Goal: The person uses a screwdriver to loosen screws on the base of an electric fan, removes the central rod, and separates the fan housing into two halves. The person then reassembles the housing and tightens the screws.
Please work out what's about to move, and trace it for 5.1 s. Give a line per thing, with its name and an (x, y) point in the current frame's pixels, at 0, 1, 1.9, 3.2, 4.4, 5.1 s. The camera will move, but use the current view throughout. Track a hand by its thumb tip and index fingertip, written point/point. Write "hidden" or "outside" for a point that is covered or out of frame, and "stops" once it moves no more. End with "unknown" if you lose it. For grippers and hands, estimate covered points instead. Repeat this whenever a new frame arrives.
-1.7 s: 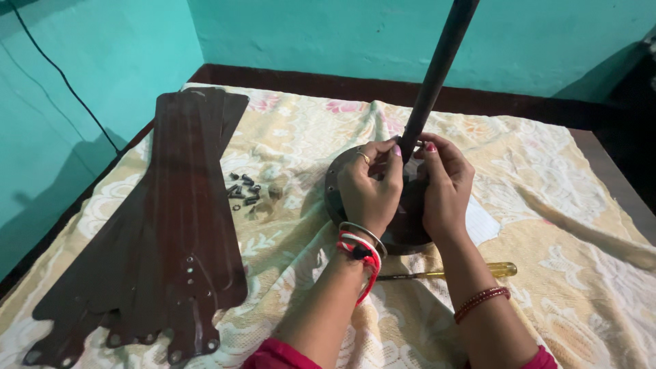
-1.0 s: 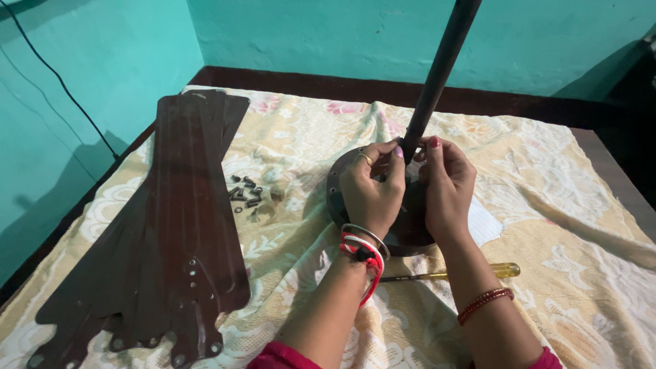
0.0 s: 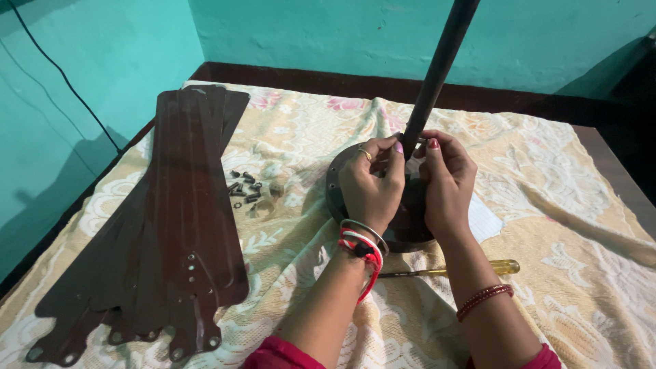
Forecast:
left hand: (398, 143)/(398, 141) (398, 144)/(399, 139) (396, 145)/(399, 141) (397, 140)/(398, 133) (381, 139)/(384, 136) (357, 150)/(357, 145)
right hand: (431, 142)/(421, 136) (435, 141)/(425, 135) (439, 141)/(425, 135) (435, 150)/(430, 143) (437, 149)/(431, 145) (374, 178)/(370, 158)

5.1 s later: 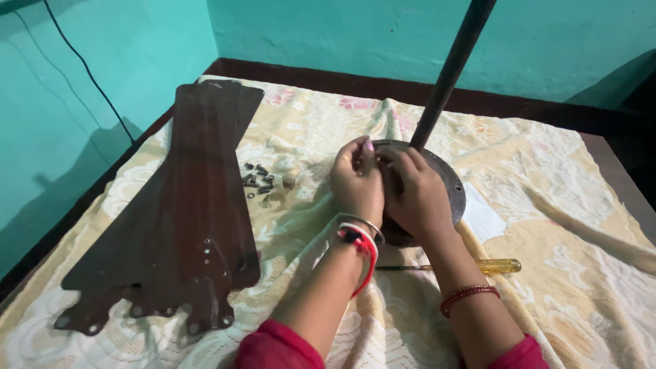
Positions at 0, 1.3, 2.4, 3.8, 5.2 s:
fan housing half with stator and rod: (420, 169) (420, 169) (420, 169) (408, 175) (467, 174)
fan housing half with silver ring: (398, 240) (398, 240) (398, 240) (393, 239) (369, 199)
left hand: (369, 144)/(368, 140) (206, 154)/(214, 149) (264, 156)/(265, 152) (338, 182)/(343, 167) (311, 180)/(314, 160)
right hand: (384, 171)/(382, 152) (304, 176)/(300, 168) (407, 145)/(428, 131) (491, 102)/(442, 145) (589, 170)/(532, 168)

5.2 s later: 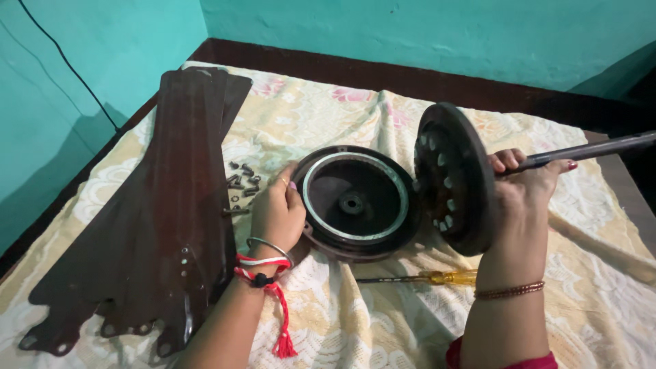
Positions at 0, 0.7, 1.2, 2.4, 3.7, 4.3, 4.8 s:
fan housing half with stator and rod: (456, 177) (499, 170) (484, 162) (500, 179) (501, 174) (498, 176) (508, 170)
left hand: (291, 185)/(295, 163) (292, 183)/(294, 162) (291, 186)/(294, 163) (288, 184)/(291, 161) (488, 223)/(525, 151) (542, 195)/(427, 133) (493, 209)/(535, 146)
right hand: (581, 175)/(523, 172) (572, 149)/(535, 153) unknown

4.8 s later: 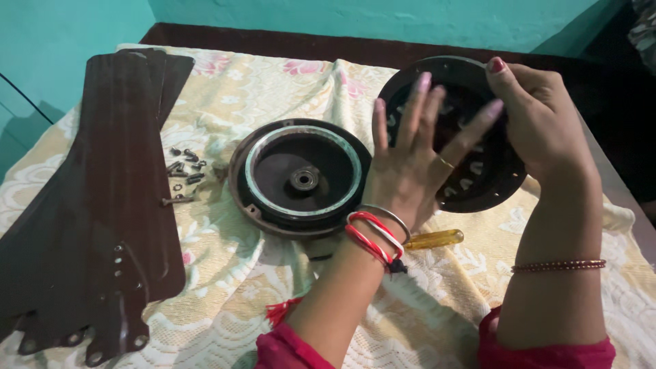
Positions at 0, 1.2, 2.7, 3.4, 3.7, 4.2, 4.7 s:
left hand: (448, 177)/(479, 103) (457, 201)/(449, 102) (428, 197)/(461, 104) (428, 166)/(474, 102) (464, 144)/(349, 84) (391, 128)/(347, 103) (392, 143)/(381, 132)
right hand: (497, 62)/(468, 78) (486, 63)/(463, 80) (483, 66)/(458, 86) (484, 62)/(463, 80) (481, 63)/(461, 79) (502, 63)/(495, 93) (520, 72)/(509, 87)

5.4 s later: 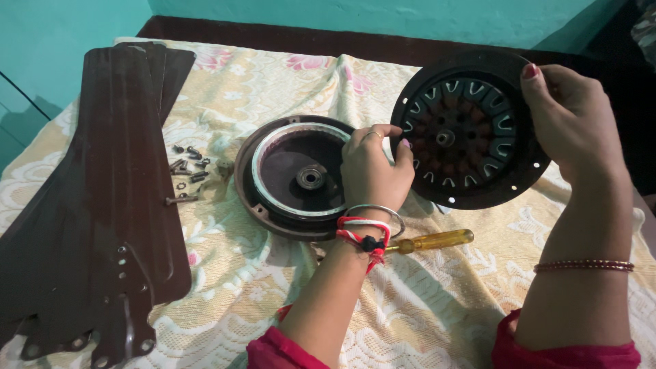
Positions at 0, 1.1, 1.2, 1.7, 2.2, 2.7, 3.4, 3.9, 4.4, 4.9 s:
fan housing half with silver ring: (305, 177) (305, 177) (305, 177) (305, 177) (305, 177) (305, 177) (309, 177) (314, 178) (316, 174) (323, 172)
left hand: (406, 143)/(397, 134) (404, 143)/(398, 133) (404, 142)/(397, 133) (406, 143)/(400, 135) (407, 144)/(402, 136) (406, 144)/(400, 137) (268, 121)/(248, 114) (274, 133)/(266, 135) (268, 145)/(262, 138) (265, 146)/(261, 157)
right hand: (526, 70)/(527, 74) (548, 71)/(542, 78) (558, 75)/(549, 85) (556, 72)/(544, 86) (556, 65)/(539, 84) (567, 61)/(559, 66) (326, 153)/(331, 129) (321, 167)/(345, 129) (345, 153)/(362, 135) (358, 164)/(379, 168)

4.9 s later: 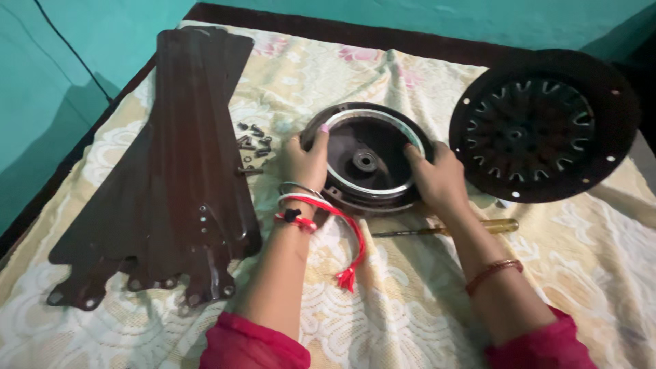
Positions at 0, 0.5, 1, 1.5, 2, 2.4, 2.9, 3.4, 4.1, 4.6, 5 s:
fan housing half with silver ring: (369, 157) (363, 155) (405, 131) (407, 161) (374, 175) (386, 161) (400, 140) (391, 174) (382, 175) stops
left hand: (325, 128)/(317, 139) (303, 126)/(305, 142) (320, 116)/(333, 105) (322, 138)/(342, 118) (295, 132)/(310, 98) (308, 123)/(334, 122) (306, 130)/(330, 120) (293, 133)/(316, 147) (314, 132)/(318, 113) (321, 142)/(321, 134) (316, 145)/(324, 129)
right hand: (409, 149)/(424, 155) (407, 155)/(412, 171) (510, 128)/(463, 121) (608, 155)/(513, 173) (435, 131)/(419, 143) (464, 121)/(430, 132) (518, 109)/(475, 114) (502, 115)/(452, 122) (449, 137)/(444, 121) (429, 143)/(422, 148) (423, 150)/(433, 175)

